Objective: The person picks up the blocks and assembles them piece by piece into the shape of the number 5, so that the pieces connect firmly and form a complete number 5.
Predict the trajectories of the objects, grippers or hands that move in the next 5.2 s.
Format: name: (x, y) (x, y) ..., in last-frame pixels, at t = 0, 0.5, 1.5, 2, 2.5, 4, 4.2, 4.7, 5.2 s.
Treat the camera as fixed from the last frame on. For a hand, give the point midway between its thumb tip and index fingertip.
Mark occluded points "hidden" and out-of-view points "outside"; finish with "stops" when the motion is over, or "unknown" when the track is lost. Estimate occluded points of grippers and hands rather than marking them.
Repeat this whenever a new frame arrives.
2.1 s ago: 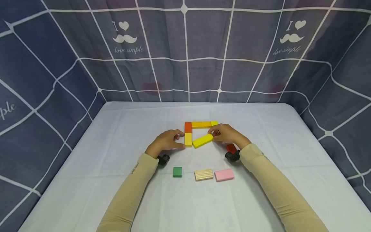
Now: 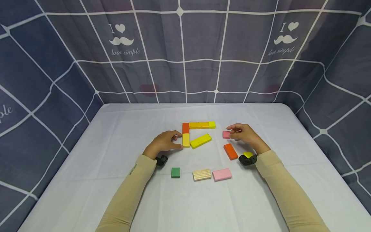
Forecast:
small pink square block: (226, 135) (226, 135) (221, 136) (217, 137) stops
right hand: (228, 133) (229, 135) (223, 136) (219, 138) (218, 138) (222, 135) (223, 135) (228, 137) (231, 139)

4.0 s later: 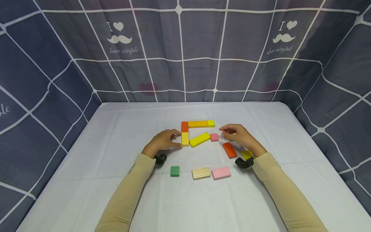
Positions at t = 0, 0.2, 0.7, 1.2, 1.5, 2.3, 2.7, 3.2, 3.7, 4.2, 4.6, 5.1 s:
red-orange rectangular block: (230, 150) (230, 150) (230, 150) (230, 150) (230, 150) (230, 150) (229, 150) (230, 150) (228, 150) (224, 151) (222, 150) (219, 150)
left hand: (180, 142) (180, 142) (176, 140) (175, 146) (175, 154) (173, 170) (171, 174) stops
right hand: (221, 133) (222, 134) (227, 136) (230, 138) (230, 140) (230, 145) (231, 149) (232, 150) (231, 150) (227, 151) (225, 151) (222, 151)

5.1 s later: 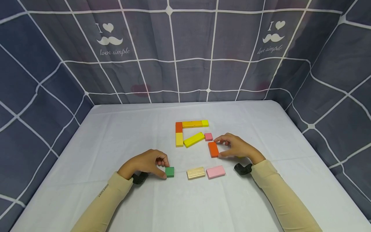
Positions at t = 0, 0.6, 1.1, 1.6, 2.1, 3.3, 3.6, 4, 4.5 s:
right hand: (216, 150) (215, 149) (214, 148) (214, 148) (214, 147) (218, 150) (218, 155) (218, 164) (219, 173)

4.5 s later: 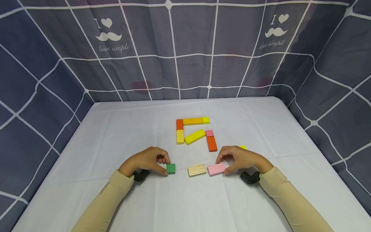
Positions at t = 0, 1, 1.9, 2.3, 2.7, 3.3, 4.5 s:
light pink rectangular block: (217, 169) (213, 164) (210, 161) (210, 160) (210, 159) (210, 159) (206, 161)
right hand: (220, 171) (217, 165) (214, 161) (214, 160) (214, 159) (214, 159) (210, 161)

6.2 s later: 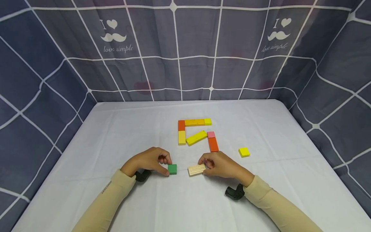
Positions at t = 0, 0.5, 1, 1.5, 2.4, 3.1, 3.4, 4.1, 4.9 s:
right hand: (201, 172) (201, 169) (200, 168) (200, 167) (205, 161) (216, 156) (223, 150) (241, 143) (248, 153)

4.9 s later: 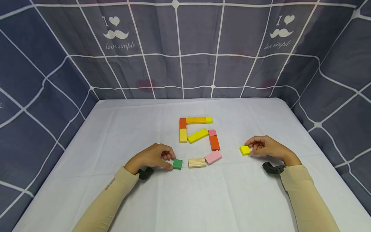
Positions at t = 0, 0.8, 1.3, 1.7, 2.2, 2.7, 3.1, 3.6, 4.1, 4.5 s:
small yellow square block: (245, 150) (245, 150) (245, 150) (245, 150) (245, 150) (244, 148) (239, 147) (231, 147) (224, 147) (219, 147)
right hand: (249, 151) (249, 152) (249, 152) (248, 152) (248, 152) (247, 150) (242, 149) (234, 148) (226, 149) (221, 149)

